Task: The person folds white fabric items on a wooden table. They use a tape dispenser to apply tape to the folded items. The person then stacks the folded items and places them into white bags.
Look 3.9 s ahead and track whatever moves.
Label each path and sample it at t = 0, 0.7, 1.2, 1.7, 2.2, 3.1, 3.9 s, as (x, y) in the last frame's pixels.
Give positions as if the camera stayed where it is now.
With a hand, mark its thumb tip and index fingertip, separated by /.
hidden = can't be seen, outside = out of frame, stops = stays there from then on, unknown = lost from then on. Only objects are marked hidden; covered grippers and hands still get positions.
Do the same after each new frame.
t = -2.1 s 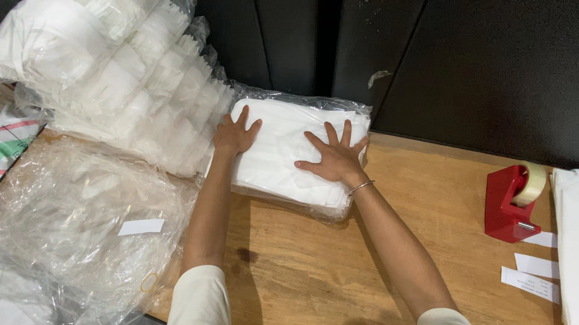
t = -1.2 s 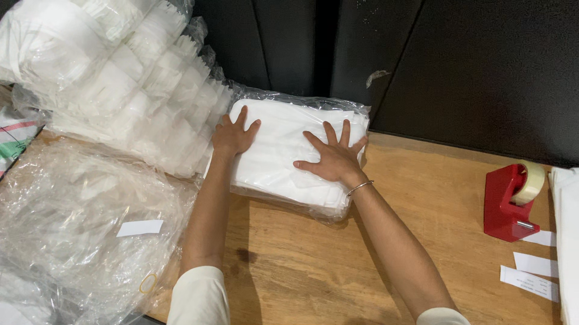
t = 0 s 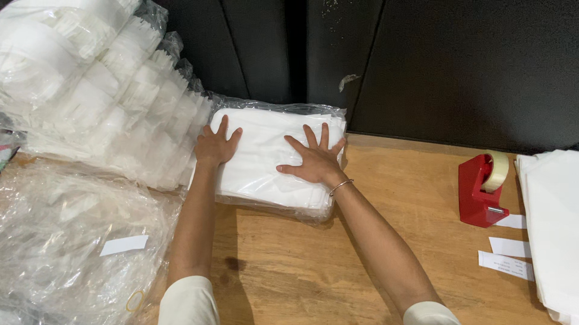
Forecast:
white fabric tote bag: (554, 226) (554, 226) (554, 226) (554, 226) (554, 226) (554, 226) outside
left hand: (240, 127)/(223, 119) (242, 128)/(224, 119) (250, 128)/(235, 112) (401, 190)/(410, 160) (455, 251)/(456, 223) (543, 256)/(551, 244) outside/(569, 232)
right hand: (277, 170)/(286, 139) (278, 169)/(288, 139) (336, 175)/(339, 153) (427, 231)/(433, 205) outside/(454, 306) outside outside

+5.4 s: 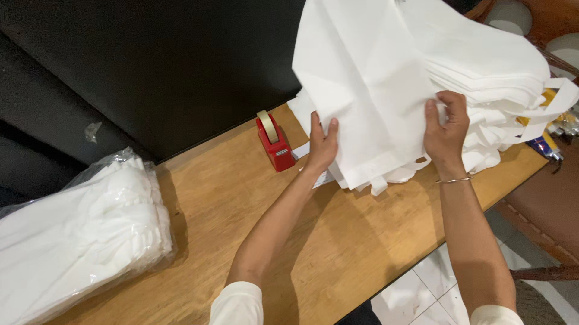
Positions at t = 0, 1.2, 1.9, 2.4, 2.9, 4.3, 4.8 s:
white fabric tote bag: (366, 86) (467, 124) (241, 124) (226, 208) (238, 205) stops
left hand: (332, 120)/(328, 113) (370, 178)/(374, 168) (192, 111)/(168, 108) (192, 210)/(168, 198) (204, 210)/(188, 197) (213, 211)/(200, 200) (216, 211)/(203, 197)
right hand: (430, 102)/(436, 96) (450, 125)/(439, 121) (335, 191)/(349, 137) (288, 266)/(287, 229) (259, 176)/(273, 145) (239, 225)/(238, 200) (267, 203)/(262, 188)

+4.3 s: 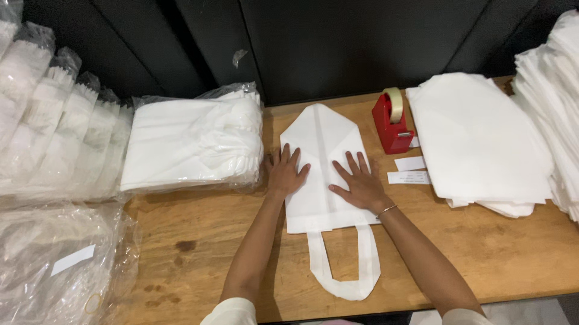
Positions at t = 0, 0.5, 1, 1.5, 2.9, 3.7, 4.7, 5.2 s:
white fabric tote bag: (477, 137) (477, 137) (477, 137) (476, 138) (492, 130) (332, 153) (330, 172) (330, 172)
left hand: (309, 165)/(298, 151) (309, 166)/(302, 150) (402, 170)/(402, 153) (443, 176)/(430, 165) (426, 103)/(421, 93) (292, 133)/(282, 119) (320, 156)/(308, 140) (330, 157)/(327, 141)
right hand: (330, 186)/(334, 164) (363, 177)/(364, 161) (498, 164)/(522, 158) (513, 179)/(549, 179) outside (377, 242)/(390, 199) (336, 198)/(343, 174) (368, 187)/(369, 172)

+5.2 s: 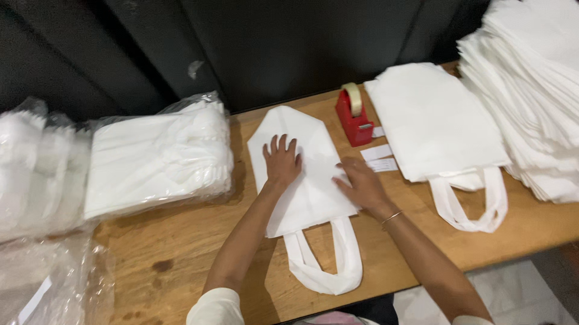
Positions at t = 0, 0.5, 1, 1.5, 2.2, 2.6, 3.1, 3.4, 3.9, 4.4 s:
white fabric tote bag: (434, 122) (434, 122) (455, 115) (446, 113) (329, 90) (301, 165) (301, 167) (307, 168) stops
left hand: (298, 156)/(294, 140) (402, 164)/(390, 154) (407, 148)/(394, 146) (430, 93)/(419, 85) (272, 76)/(244, 54) (264, 151)/(247, 135) (265, 160)/(257, 145) (269, 163)/(261, 145) (375, 159)/(379, 147) (406, 158)/(400, 148)
right hand: (336, 181)/(336, 165) (405, 174)/(409, 163) (480, 141)/(479, 134) (430, 188)/(417, 175) (376, 193)/(375, 173) (349, 237)/(347, 210) (347, 269)/(333, 251) (354, 207)/(357, 183) (408, 171)/(425, 148) (454, 158)/(452, 163)

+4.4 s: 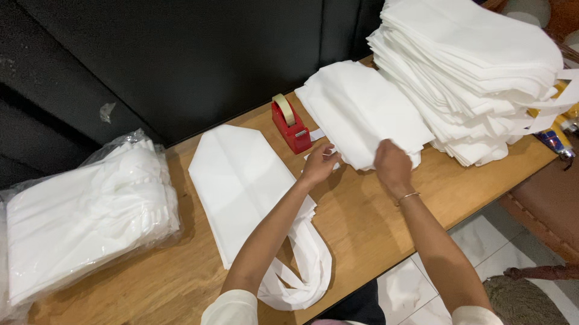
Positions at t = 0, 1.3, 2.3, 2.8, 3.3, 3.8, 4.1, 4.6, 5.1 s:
white fabric tote bag: (366, 110) (358, 90) (239, 195) stops
white fabric tote bag: hidden hidden (352, 120) (352, 120) (352, 120) (365, 114) (365, 120) (341, 96) (217, 131)
left hand: (341, 157)/(335, 148) (257, 55)/(242, 37) (207, 194)/(196, 181) (213, 189)/(195, 182) (245, 177)/(237, 164) (335, 124)/(334, 134) (345, 99)/(334, 87) (253, 75)/(242, 55) (166, 141)/(154, 132)
right hand: (382, 148)/(382, 153) (397, 157)/(400, 147) (308, 247)/(301, 244) (279, 210)/(284, 194) (327, 181)/(338, 157) (372, 160)/(370, 148) (360, 192)/(357, 178) (447, 152)/(420, 104) (285, 223)/(280, 208)

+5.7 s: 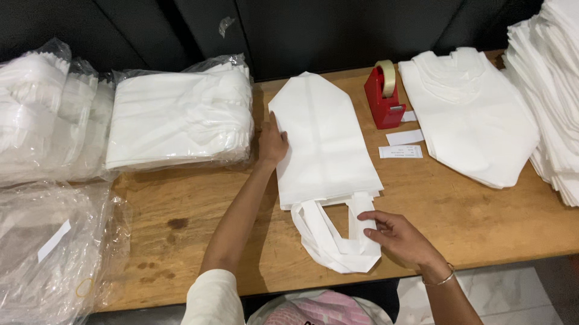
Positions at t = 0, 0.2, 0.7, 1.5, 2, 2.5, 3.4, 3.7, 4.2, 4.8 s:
white fabric tote bag: (470, 119) (470, 119) (470, 119) (479, 112) (519, 93) (511, 128) (418, 120) (361, 131) (322, 143) (319, 144)
left hand: (283, 132)/(271, 114) (285, 132)/(275, 118) (322, 141)/(318, 122) (429, 163)/(425, 150) (466, 107)/(447, 110) (521, 98)/(530, 92) (369, 108)/(339, 82) (324, 101)/(295, 84) (287, 131)/(272, 105) (309, 135)/(302, 115)
right hand: (368, 232)/(359, 219) (372, 207)/(367, 196) (388, 164)/(388, 152) (469, 145)/(466, 146) (575, 135)/(563, 136) (484, 181)/(473, 180) (459, 183)/(450, 167) (394, 181)/(389, 181) (375, 244)/(368, 207) (359, 182)/(357, 168)

